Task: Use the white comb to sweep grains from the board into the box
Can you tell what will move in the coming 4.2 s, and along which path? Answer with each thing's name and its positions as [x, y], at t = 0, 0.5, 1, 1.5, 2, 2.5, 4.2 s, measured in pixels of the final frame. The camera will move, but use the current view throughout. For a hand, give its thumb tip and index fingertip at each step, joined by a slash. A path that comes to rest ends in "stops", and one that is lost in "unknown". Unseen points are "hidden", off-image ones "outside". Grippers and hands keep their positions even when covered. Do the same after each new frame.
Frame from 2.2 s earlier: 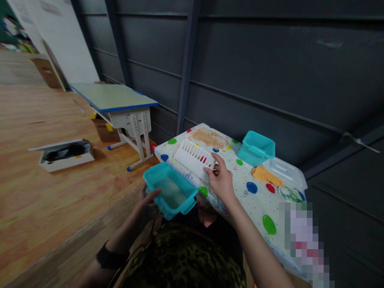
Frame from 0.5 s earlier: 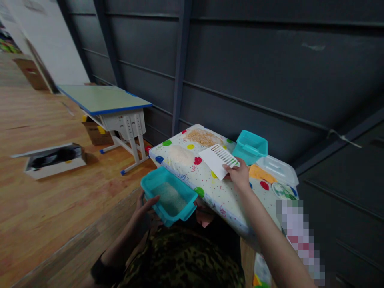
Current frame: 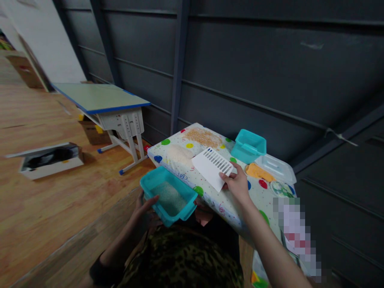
white slotted comb: [212, 168] [206, 172] [201, 174] [199, 175] [200, 170] [200, 165] [188, 165]
right hand: [218, 172]/[226, 164] [214, 176]/[221, 166] [210, 178]/[217, 168] [208, 178]/[216, 168] [209, 173]/[216, 162] [207, 170]/[214, 159] [197, 170]/[203, 156]

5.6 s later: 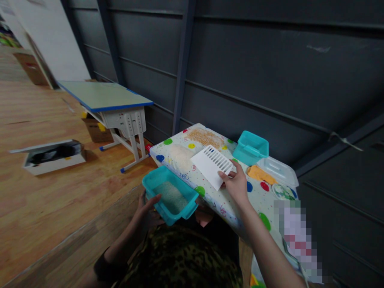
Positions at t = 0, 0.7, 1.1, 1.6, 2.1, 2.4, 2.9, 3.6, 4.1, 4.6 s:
white slotted comb: hidden [208, 174] [207, 178] [214, 170] [199, 176] [212, 170] [197, 173] [196, 158] [184, 162] [178, 171]
teal box with white grains: [170, 195] [170, 195] [170, 195] [170, 195] [167, 193] [167, 193] [165, 191] stops

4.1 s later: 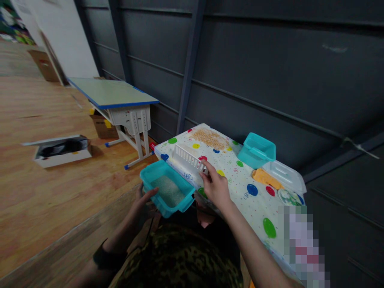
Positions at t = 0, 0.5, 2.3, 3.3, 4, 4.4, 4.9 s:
white slotted comb: [188, 162] [183, 171] [217, 157] [211, 153] [216, 160] [214, 162] [211, 169]
right hand: [202, 173]/[198, 161] [201, 181]/[191, 169] [221, 160]/[229, 152] [216, 155]/[224, 146] [223, 165]/[230, 155] [222, 170]/[230, 159] [220, 176]/[226, 164]

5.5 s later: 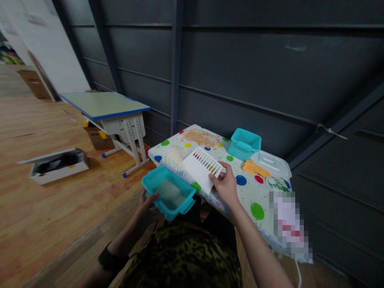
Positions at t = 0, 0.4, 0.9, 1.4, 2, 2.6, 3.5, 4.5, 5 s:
white slotted comb: [203, 168] [204, 168] [203, 166] [202, 166] [201, 166] [196, 166] [190, 162] [194, 155] [200, 152]
teal box with white grains: [169, 194] [169, 193] [169, 193] [167, 192] [167, 191] [166, 190] [164, 188] stops
left hand: [161, 192]/[150, 187] [161, 192]/[150, 187] [160, 191]/[149, 186] [158, 190]/[148, 185] [158, 189]/[148, 185] [157, 188]/[147, 185] stops
right hand: [209, 174]/[215, 164] [210, 174]/[217, 164] [209, 172]/[217, 163] [209, 172]/[216, 163] [207, 171]/[213, 161] [202, 172]/[209, 163] [196, 168]/[201, 157] [201, 161]/[208, 150] [206, 157]/[211, 149]

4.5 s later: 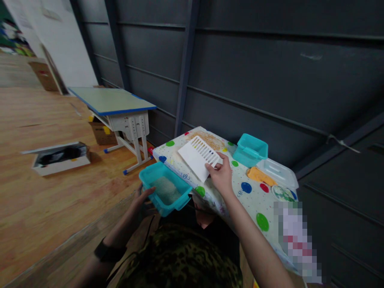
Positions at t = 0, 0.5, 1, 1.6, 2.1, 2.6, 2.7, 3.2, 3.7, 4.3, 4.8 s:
white slotted comb: [199, 158] [204, 155] [207, 159] [206, 168] [199, 173] [200, 169] [198, 172] [202, 170] [197, 170] [198, 166] [194, 164]
right hand: [206, 164]/[213, 154] [210, 160]/[216, 152] [213, 165]/[220, 157] [213, 174]/[219, 165] [207, 179]/[214, 169] [207, 176]/[214, 166] [204, 178]/[211, 169] [208, 176]/[215, 167] [204, 176]/[212, 166] [203, 172]/[210, 163] [200, 170]/[206, 160]

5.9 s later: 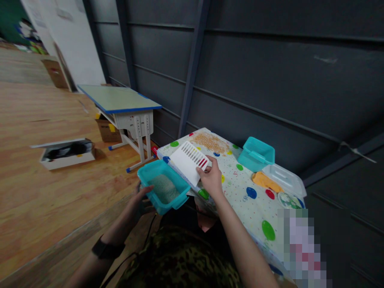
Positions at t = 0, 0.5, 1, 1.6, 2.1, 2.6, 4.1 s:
white slotted comb: [190, 162] [189, 160] [189, 159] [187, 160] [213, 150] [201, 148] [188, 149]
right hand: [197, 168]/[203, 157] [198, 166]/[203, 155] [197, 165]/[201, 153] [196, 166]/[200, 153] [218, 156]/[224, 145] [208, 157]/[209, 157] [200, 151]/[204, 154]

